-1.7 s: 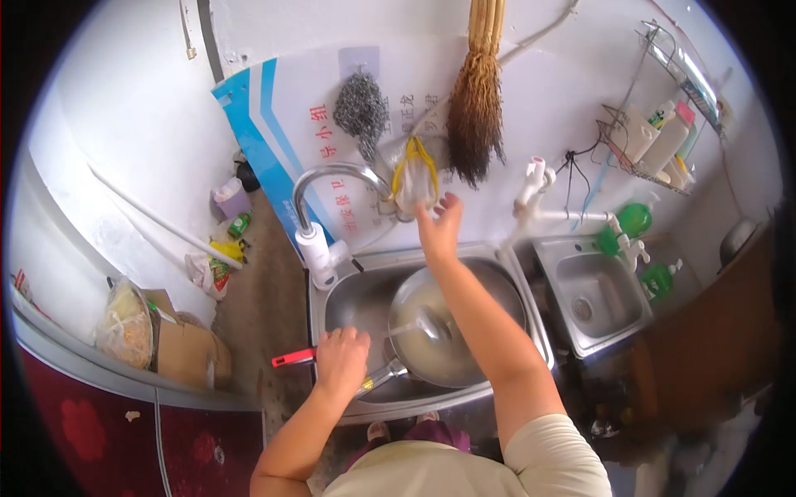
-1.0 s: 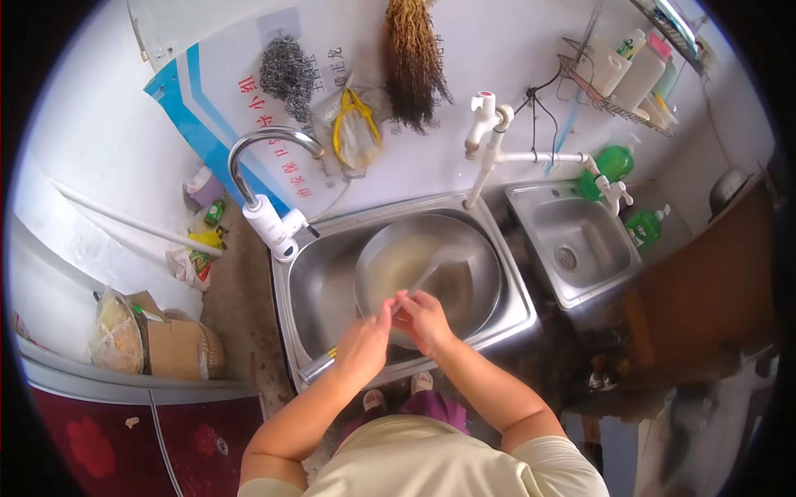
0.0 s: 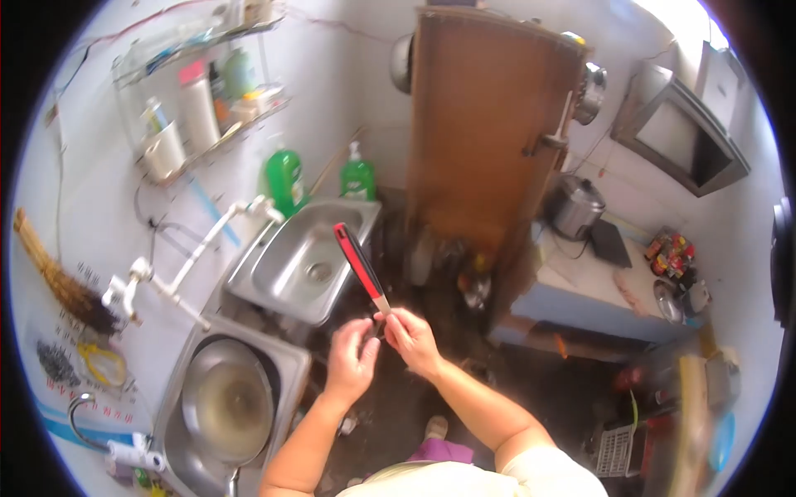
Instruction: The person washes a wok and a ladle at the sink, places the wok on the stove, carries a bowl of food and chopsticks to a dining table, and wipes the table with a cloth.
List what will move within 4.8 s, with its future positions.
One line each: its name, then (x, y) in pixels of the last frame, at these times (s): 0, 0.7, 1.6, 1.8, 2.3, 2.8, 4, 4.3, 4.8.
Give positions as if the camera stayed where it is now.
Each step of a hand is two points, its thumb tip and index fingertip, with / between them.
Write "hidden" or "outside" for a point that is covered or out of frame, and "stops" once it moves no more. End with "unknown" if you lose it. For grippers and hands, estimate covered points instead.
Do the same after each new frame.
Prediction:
steel ladle with red and black handle: (379, 301) (511, 141) (508, 88) stops
steel wok with long handle: (228, 403) (228, 403) (228, 403) (228, 403) (228, 403) (228, 403) (217, 418) (204, 428) (180, 435)
left hand: (375, 341)/(369, 325) (510, 164)/(513, 167) (503, 98)/(506, 99) (500, 109)/(501, 106) (466, 192)/(458, 180) (320, 325)/(312, 307) (216, 482)/(219, 486) (221, 488)/(224, 491) outside
right hand: (388, 317)/(376, 317) (512, 156)/(505, 155) (505, 90)/(501, 90) (507, 102)/(506, 100) (468, 185)/(462, 177) (322, 316)/(313, 306) (202, 467)/(207, 482) (203, 476)/(205, 487) outside

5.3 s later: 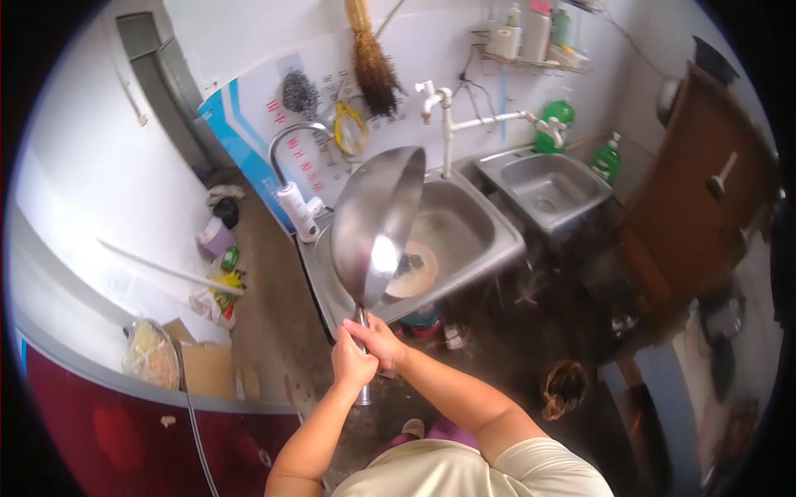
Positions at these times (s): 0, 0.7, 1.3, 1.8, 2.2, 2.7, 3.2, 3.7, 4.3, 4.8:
steel wok with long handle: (377, 226) (619, 332) (696, 446) (720, 440) (722, 435) (722, 427) stops
steel wok lid with black knob: (713, 466) (713, 466) (713, 466) (713, 466) (713, 466) (713, 466) (712, 467) hidden (727, 430) (727, 425)
left hand: (374, 344)/(355, 330) (598, 431)/(601, 421) (675, 482)/(676, 480) (710, 459)/(709, 459) (715, 456)/(714, 455) (717, 451)/(718, 443) unknown
right hand: (345, 321)/(349, 323) (595, 413)/(595, 408) (683, 470)/(679, 470) (715, 453)/(712, 452) (717, 450)/(712, 452) (726, 451)/(724, 452) unknown

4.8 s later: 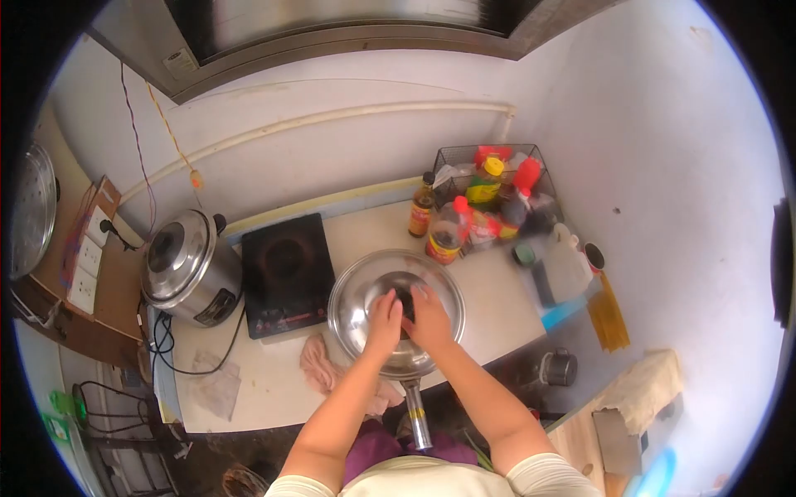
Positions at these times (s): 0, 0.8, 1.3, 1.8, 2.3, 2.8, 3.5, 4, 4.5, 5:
steel wok with long handle: (398, 326) (396, 313) (393, 307) (393, 307) (393, 307) (393, 307) (393, 307) (393, 307) (394, 286) (401, 230)
steel wok lid with black knob: (397, 312) (397, 294) stops
wide sauce bottle with red cap: (448, 231) (448, 231) (448, 231) (445, 232) (466, 262) (505, 267) (518, 255) stops
slim sauce bottle with black cap: (422, 207) (422, 207) (422, 207) (422, 201) (417, 215) (455, 254) (489, 255) stops
left hand: (398, 304)/(395, 298) (430, 407)/(422, 387) (410, 329)/(410, 318) (437, 215)/(434, 180) (434, 195)/(435, 181) (476, 235)/(483, 226) (503, 239)/(523, 217) (362, 386)/(354, 374) (379, 388)/(375, 371) (402, 314)/(398, 307)
right hand: (406, 309)/(417, 287) (412, 392)/(408, 382) (448, 314)/(454, 309) (450, 235)/(475, 203) (474, 261)/(496, 233) (510, 264)/(537, 241) (520, 265)/(548, 247) (382, 388)/(391, 397) (376, 375)/(375, 374) (396, 306)/(396, 293)

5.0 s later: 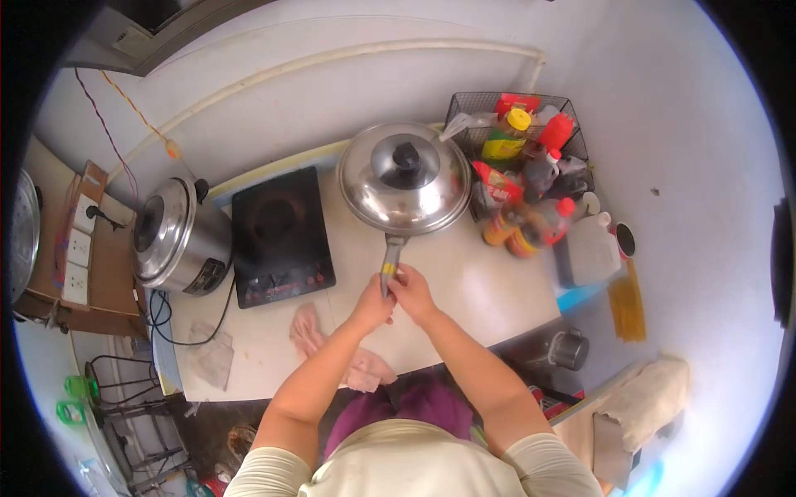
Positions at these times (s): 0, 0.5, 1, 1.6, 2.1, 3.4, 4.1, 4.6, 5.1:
pink cloth: (338, 352) (337, 353) (361, 343) (503, 290) (460, 333) (258, 357) (238, 359) (247, 373) (246, 376)
left hand: (396, 291)/(392, 281) (341, 348)/(322, 322) (363, 341)/(339, 317) (513, 299)/(514, 277) (451, 349)/(460, 331) (215, 367)/(203, 350) (230, 386)/(220, 364) (246, 401)/(238, 384) (248, 402)/(246, 391)
right hand: (390, 281)/(392, 264) (384, 335)/(383, 329) (378, 365)/(371, 339) (519, 303)/(523, 281) (462, 356)/(471, 322) (253, 375)/(242, 343) (244, 391)/(227, 361) (271, 398)/(252, 379) (265, 382)/(271, 371)

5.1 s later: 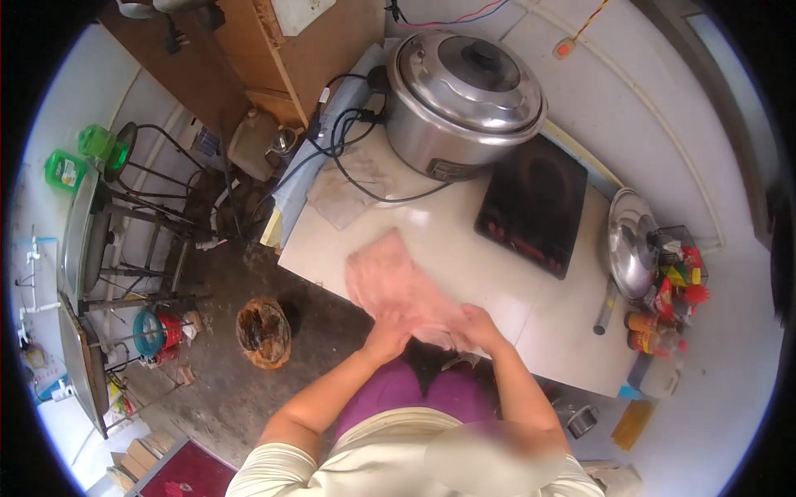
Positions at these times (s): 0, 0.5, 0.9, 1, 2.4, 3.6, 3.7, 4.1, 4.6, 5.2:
pink cloth: (402, 292) (385, 278) (382, 287) (383, 287) (414, 289) (500, 383) (504, 396) (491, 444) (501, 401) (498, 462)
left hand: (409, 330)/(420, 319) (372, 300)/(377, 294) (374, 315)/(371, 311) (369, 311)/(368, 311) (399, 305)/(393, 276) (488, 385)/(488, 373) (491, 395)/(491, 386) (487, 323)/(494, 304) (400, 355)/(391, 347) (531, 463)/(518, 448)
right hand: (450, 321)/(454, 311) (424, 288)/(434, 273) (417, 297)/(424, 301) (426, 296)/(431, 301) (430, 302)/(449, 292) (506, 405)/(515, 387) (508, 413)/(520, 395) (493, 451)/(507, 439) (505, 408)/(516, 395) (496, 467)/(502, 458)

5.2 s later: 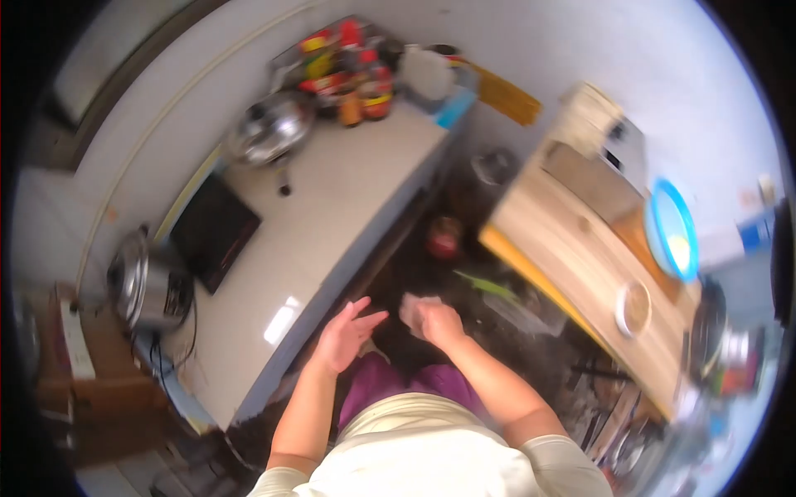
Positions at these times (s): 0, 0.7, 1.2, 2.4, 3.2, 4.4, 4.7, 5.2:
pink cloth: (419, 316) (572, 370) (629, 358) (610, 327) (608, 325) (619, 322) (626, 328) (650, 350)
white bowl of noodles: (633, 308) (633, 308) (633, 308) (633, 308) (625, 310) (634, 312) (641, 318) (662, 344)
left hand: (351, 305)/(370, 302) (577, 358)/(573, 348) (613, 344)/(631, 334) (607, 281)/(609, 280) (615, 285)/(616, 285) (634, 280)/(632, 286) (643, 286)/(641, 292) (669, 311)/(664, 320)
right hand: (425, 320)/(415, 310) (582, 369)/(601, 345) (626, 360)/(626, 354) (634, 353)/(637, 349) (638, 334)/(637, 330) (647, 334)/(643, 327) (652, 343)/(649, 336) (670, 371)/(668, 360)

